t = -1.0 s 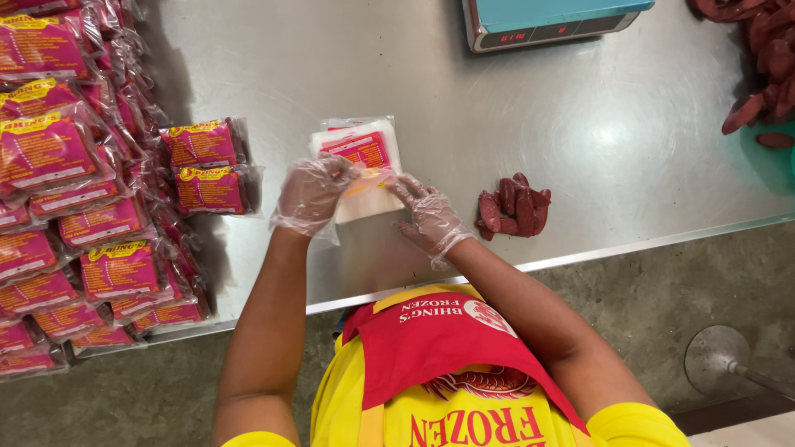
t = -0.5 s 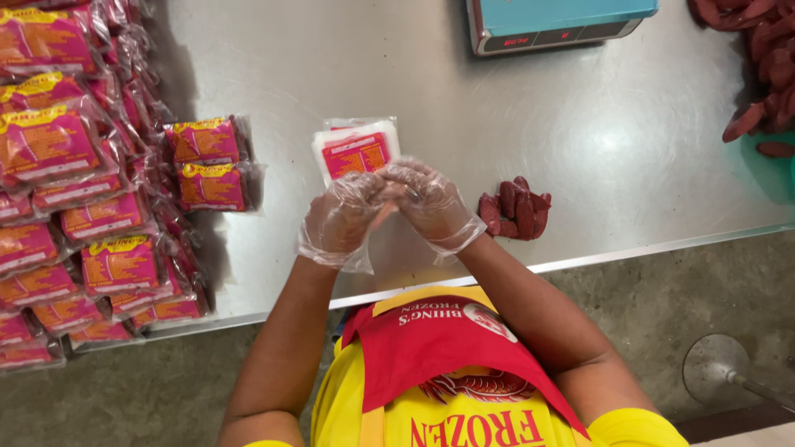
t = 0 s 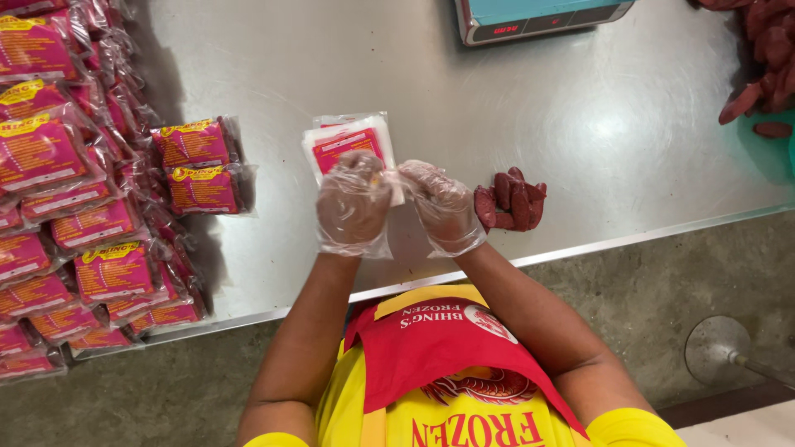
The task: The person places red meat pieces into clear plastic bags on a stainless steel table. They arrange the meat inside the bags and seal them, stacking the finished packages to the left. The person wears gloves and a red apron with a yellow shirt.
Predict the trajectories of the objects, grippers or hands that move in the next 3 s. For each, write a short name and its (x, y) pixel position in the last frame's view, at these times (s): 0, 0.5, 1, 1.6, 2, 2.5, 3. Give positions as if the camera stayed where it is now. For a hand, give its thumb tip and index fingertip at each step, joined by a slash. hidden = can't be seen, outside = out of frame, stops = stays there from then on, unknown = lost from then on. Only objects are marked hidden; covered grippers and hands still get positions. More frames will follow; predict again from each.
clear plastic bag with pink label: (383, 199) (471, 136) (511, 150) (574, 186) (578, 187) (566, 191) (568, 188)
red meat piece: (484, 206) hidden hidden (443, 193) (536, 236) hidden hidden
left hand: (381, 177)/(379, 171) (433, 165)/(433, 158) (499, 167)/(503, 153) (445, 199)/(430, 194) (541, 231)/(527, 249) (526, 227)/(517, 226) (519, 198)/(518, 188)
right hand: (417, 187)/(405, 171) (479, 179)/(473, 178) (531, 179)/(525, 164) (562, 201)/(556, 191) (544, 199)/(554, 193) (547, 218)/(541, 198) (548, 213)/(538, 205)

